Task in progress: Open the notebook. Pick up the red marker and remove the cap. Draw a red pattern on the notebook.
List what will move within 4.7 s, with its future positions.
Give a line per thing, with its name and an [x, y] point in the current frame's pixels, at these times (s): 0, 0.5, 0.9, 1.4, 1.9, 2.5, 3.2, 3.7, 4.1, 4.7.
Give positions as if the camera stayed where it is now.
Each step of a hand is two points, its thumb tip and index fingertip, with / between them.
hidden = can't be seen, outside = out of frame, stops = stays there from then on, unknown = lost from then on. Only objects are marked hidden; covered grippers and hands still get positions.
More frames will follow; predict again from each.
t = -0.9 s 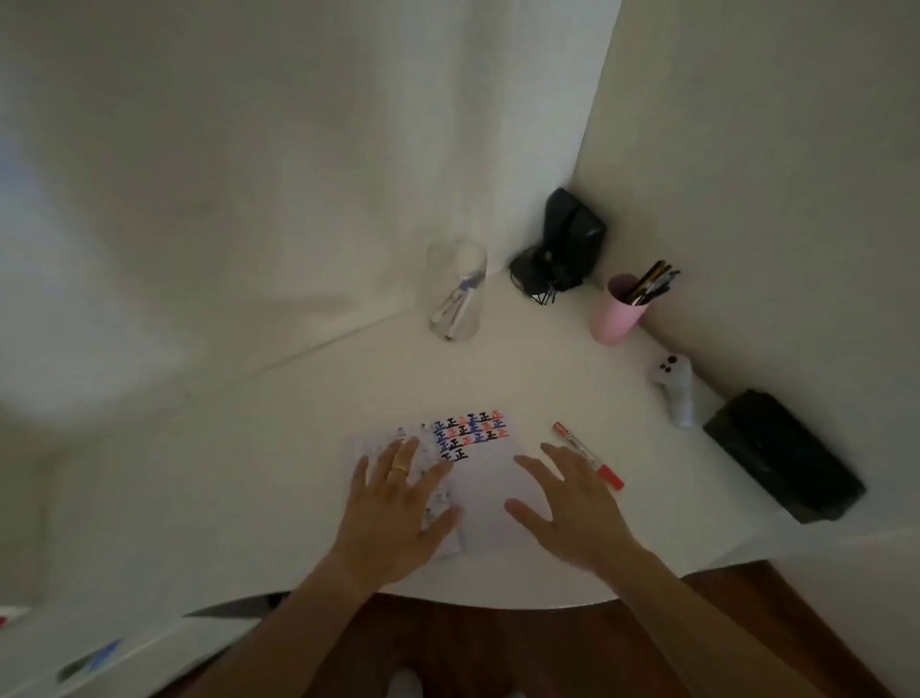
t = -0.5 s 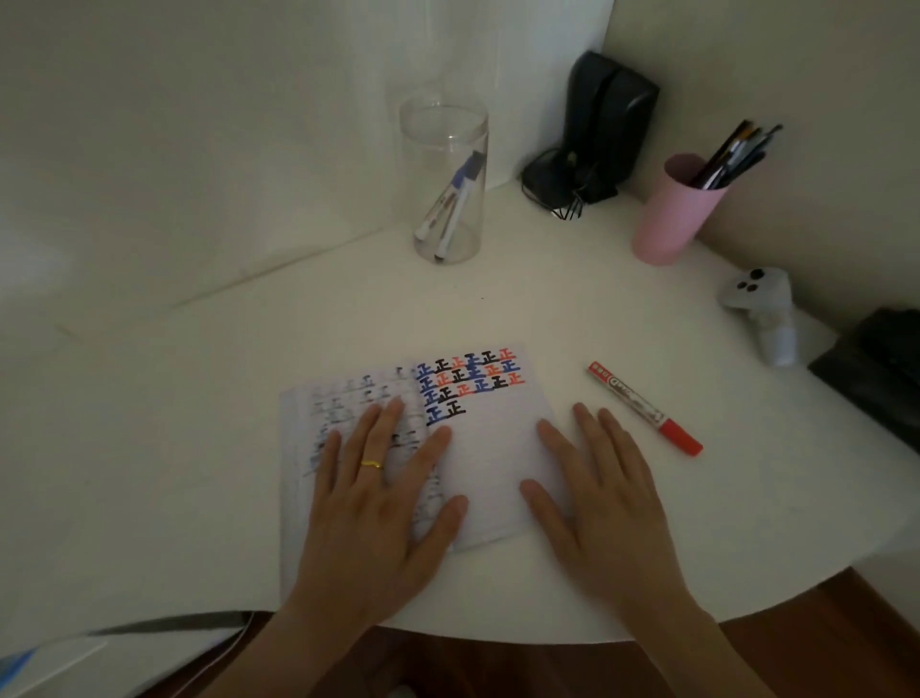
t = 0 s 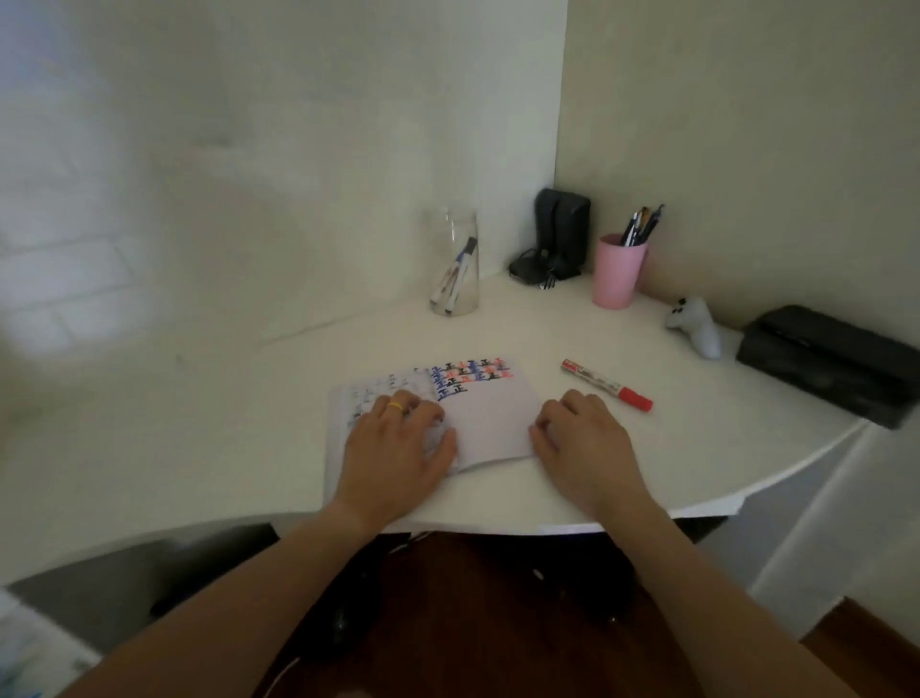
red marker: [604, 384] [575, 374] [553, 365] [468, 322] [489, 325] [488, 310] [516, 321] [524, 355] stops
red marker cap: [637, 400] [578, 385] [532, 374] [475, 360] [450, 349] [448, 357] [445, 365] [450, 372] stops
left hand: [447, 433]/[436, 424] [459, 439]/[445, 398] [460, 438]/[449, 392] [444, 399]/[448, 384] [458, 342]/[456, 336] [452, 327]/[443, 359] [443, 363]/[445, 363] [444, 372]/[449, 370] stops
right hand: [539, 429]/[549, 433] [566, 398]/[562, 378] [589, 393]/[558, 356] [466, 342]/[457, 322] [466, 328]/[460, 334] [460, 308]/[452, 329] [481, 335]/[480, 339] [487, 368]/[481, 368] stops

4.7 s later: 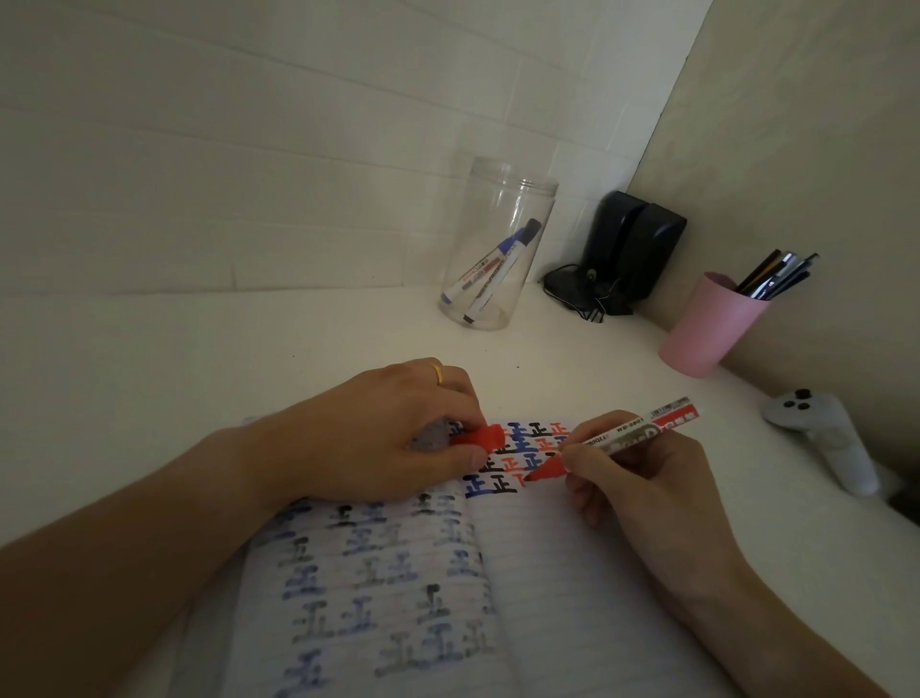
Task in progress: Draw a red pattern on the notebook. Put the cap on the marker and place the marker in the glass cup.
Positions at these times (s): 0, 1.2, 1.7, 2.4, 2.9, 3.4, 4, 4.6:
red marker: [615, 439] [624, 435] [611, 348] [579, 375] [571, 385] [593, 397] [532, 452] [565, 78]
red marker cap: [482, 438] [483, 439] [488, 374] [491, 364] [490, 365] [514, 379] [537, 373] [602, 56]
left hand: [494, 449]/[493, 437] [488, 445]/[493, 440] [475, 389]/[483, 376] [468, 386]/[476, 360] [464, 338]/[441, 404] [489, 353]/[450, 407] [459, 350]/[456, 346] [423, 334]/[408, 342]
right hand: [565, 453]/[563, 457] [573, 447]/[572, 455] [574, 343]/[563, 333] [548, 379]/[537, 370] [537, 413]/[528, 369] [548, 410]/[532, 379] [524, 415]/[514, 343] [578, 92]/[603, 54]

